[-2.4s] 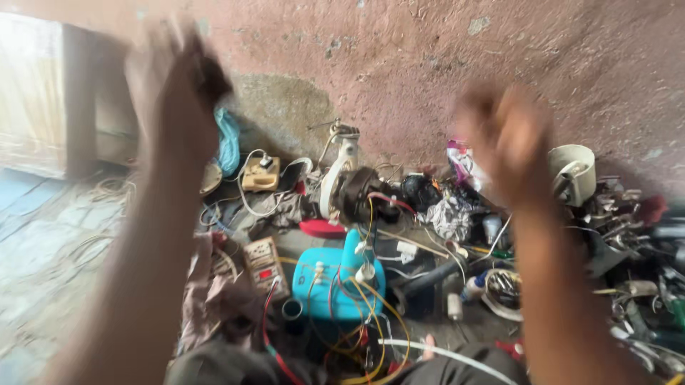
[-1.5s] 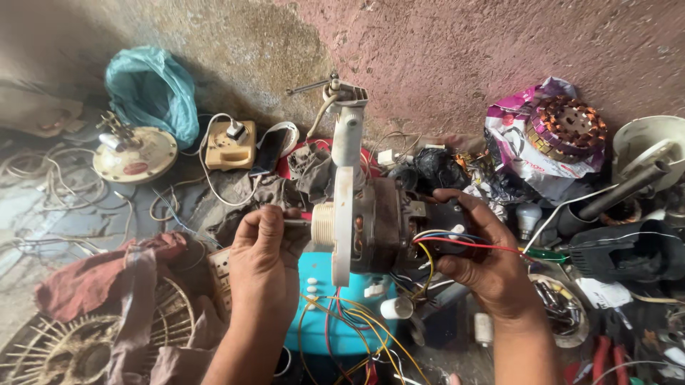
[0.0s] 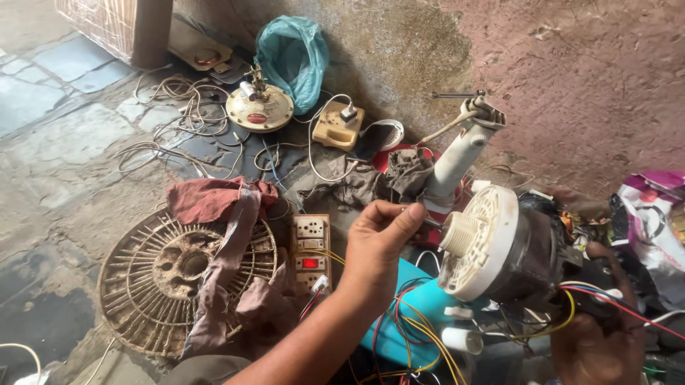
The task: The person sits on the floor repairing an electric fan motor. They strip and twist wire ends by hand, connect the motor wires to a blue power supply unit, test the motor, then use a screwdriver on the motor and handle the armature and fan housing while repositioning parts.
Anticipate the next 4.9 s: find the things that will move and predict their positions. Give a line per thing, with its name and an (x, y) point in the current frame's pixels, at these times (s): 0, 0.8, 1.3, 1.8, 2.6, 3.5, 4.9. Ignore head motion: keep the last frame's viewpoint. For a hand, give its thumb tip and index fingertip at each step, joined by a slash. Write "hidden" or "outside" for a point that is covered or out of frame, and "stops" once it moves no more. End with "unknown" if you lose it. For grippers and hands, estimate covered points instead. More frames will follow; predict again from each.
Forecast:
fan motor with white front plate: (512, 252) (528, 257) (523, 256) stops
left hand: (415, 210)/(410, 214) (429, 211)/(423, 219) stops
right hand: (577, 316)/(595, 258) (594, 317)/(612, 255) (591, 318)/(608, 257) stops

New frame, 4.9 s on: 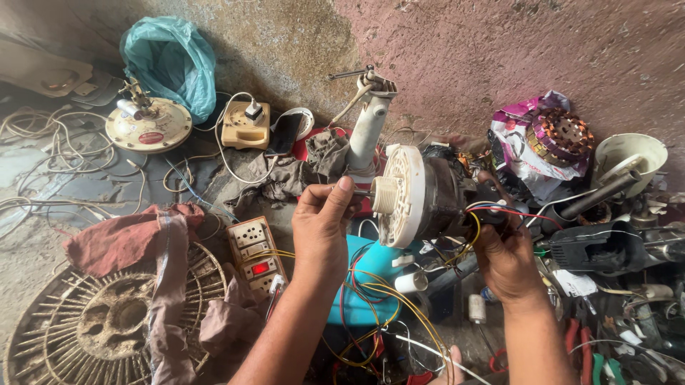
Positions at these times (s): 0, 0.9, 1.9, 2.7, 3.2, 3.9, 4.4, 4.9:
fan motor with white front plate: (428, 198) (424, 197) (384, 189) (398, 190) (397, 189) (405, 201) (408, 194) (404, 198)
yellow-handled screwdriver: hidden hidden hidden hidden hidden (475, 288) (477, 265) (477, 208)
left hand: (343, 184)/(337, 191) (334, 180)/(331, 179) (306, 190)/(310, 176) (379, 176)/(367, 138) (379, 170)/(379, 130) (416, 239)/(428, 166) (421, 235)/(423, 168) (415, 163)/(428, 157)
right hand: (484, 229)/(486, 180) (479, 231)/(497, 178) (440, 314)/(439, 297) (338, 363)/(340, 353) (338, 348)/(341, 336) (482, 306)/(469, 280) (484, 277)/(473, 250) (486, 222)/(478, 202)

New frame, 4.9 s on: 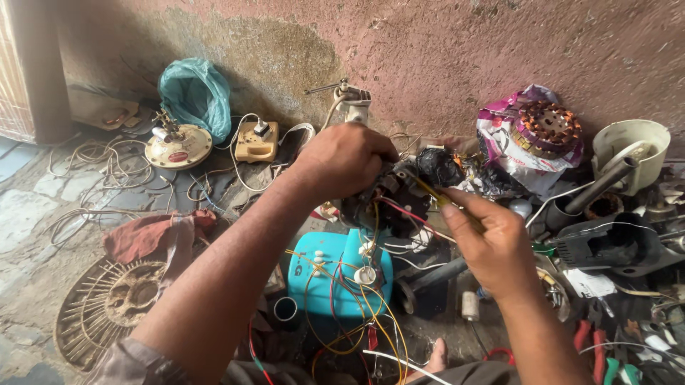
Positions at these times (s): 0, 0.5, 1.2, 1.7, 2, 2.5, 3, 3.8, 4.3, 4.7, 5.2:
yellow-handled screwdriver: (441, 199) (435, 198) (422, 188) (423, 185) (424, 188) (427, 187) (438, 190) (428, 188) (427, 186) stops
right hand: (448, 211)/(444, 194) (440, 207)/(435, 192) (431, 194)/(415, 178) (433, 196)/(409, 182) (428, 191)/(405, 180) (439, 198)/(429, 184) (431, 195)/(424, 178) (433, 194)/(422, 186) (431, 192)/(422, 183) (433, 192)/(423, 183) (436, 188)/(430, 174)

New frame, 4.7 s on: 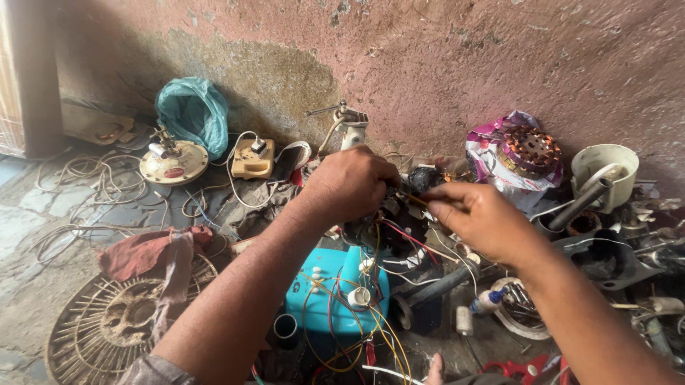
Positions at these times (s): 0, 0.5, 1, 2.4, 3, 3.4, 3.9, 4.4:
right hand: (429, 211)/(419, 202) (432, 207)/(426, 194) (434, 205)/(432, 192) (433, 211)/(430, 201) (437, 212)/(430, 200) (436, 208)/(427, 209) (436, 212)/(429, 203) (436, 213)/(427, 203)

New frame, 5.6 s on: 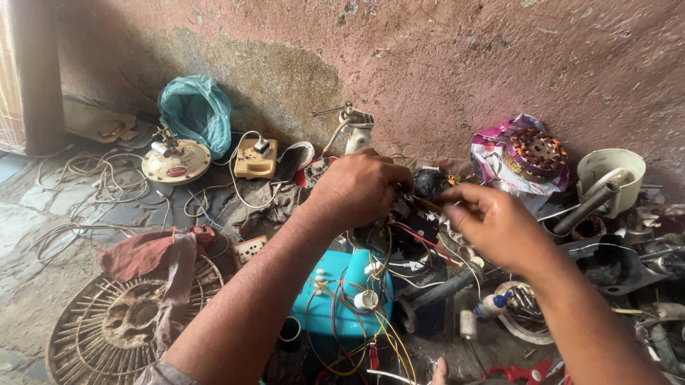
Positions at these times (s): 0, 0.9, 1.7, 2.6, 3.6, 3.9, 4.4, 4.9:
fan motor with white front plate: (376, 215) (378, 209) (376, 216) (371, 205) (365, 206) (367, 209) stops
yellow-handled screwdriver: (436, 206) (434, 189) hidden (483, 330) (418, 259) (407, 260) (419, 256) (420, 255)
left hand: (389, 190)/(407, 187) (391, 180)/(401, 166) (385, 180)/(398, 167) (373, 177)/(377, 172) (348, 234)/(376, 182) (357, 248)/(379, 183) (360, 243)/(378, 182) (352, 235)/(380, 182)
right hand: (445, 212)/(437, 200) (414, 193)/(412, 187) (409, 196)/(411, 195) (429, 297)/(433, 305) (410, 267)/(410, 251) (411, 264)/(412, 270) (438, 248)/(439, 243) (442, 254)/(436, 257)

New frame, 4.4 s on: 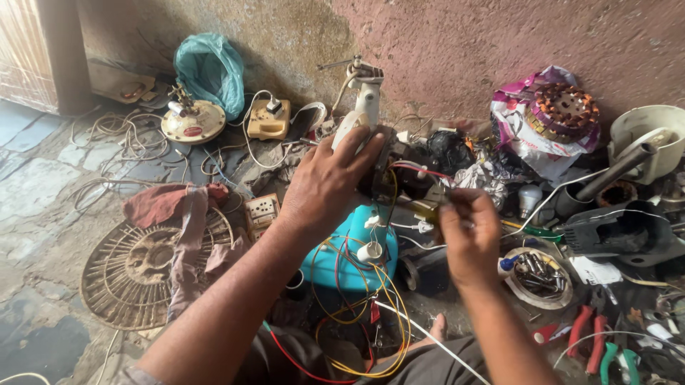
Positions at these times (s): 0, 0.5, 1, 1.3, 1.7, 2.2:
yellow-handled screwdriver: (424, 213) (427, 214) (430, 213) (429, 216) (438, 215) (439, 216)
left hand: (362, 197)/(381, 134) (354, 189)/(382, 133) (358, 195)/(381, 134) (359, 197)/(379, 136) (347, 187)/(377, 134) (349, 184)/(378, 134)
right hand: (444, 205)/(445, 201) (449, 212)/(443, 216) (454, 209)/(448, 200) (450, 214)/(443, 206) (445, 217)/(448, 208) (448, 216)/(449, 205)

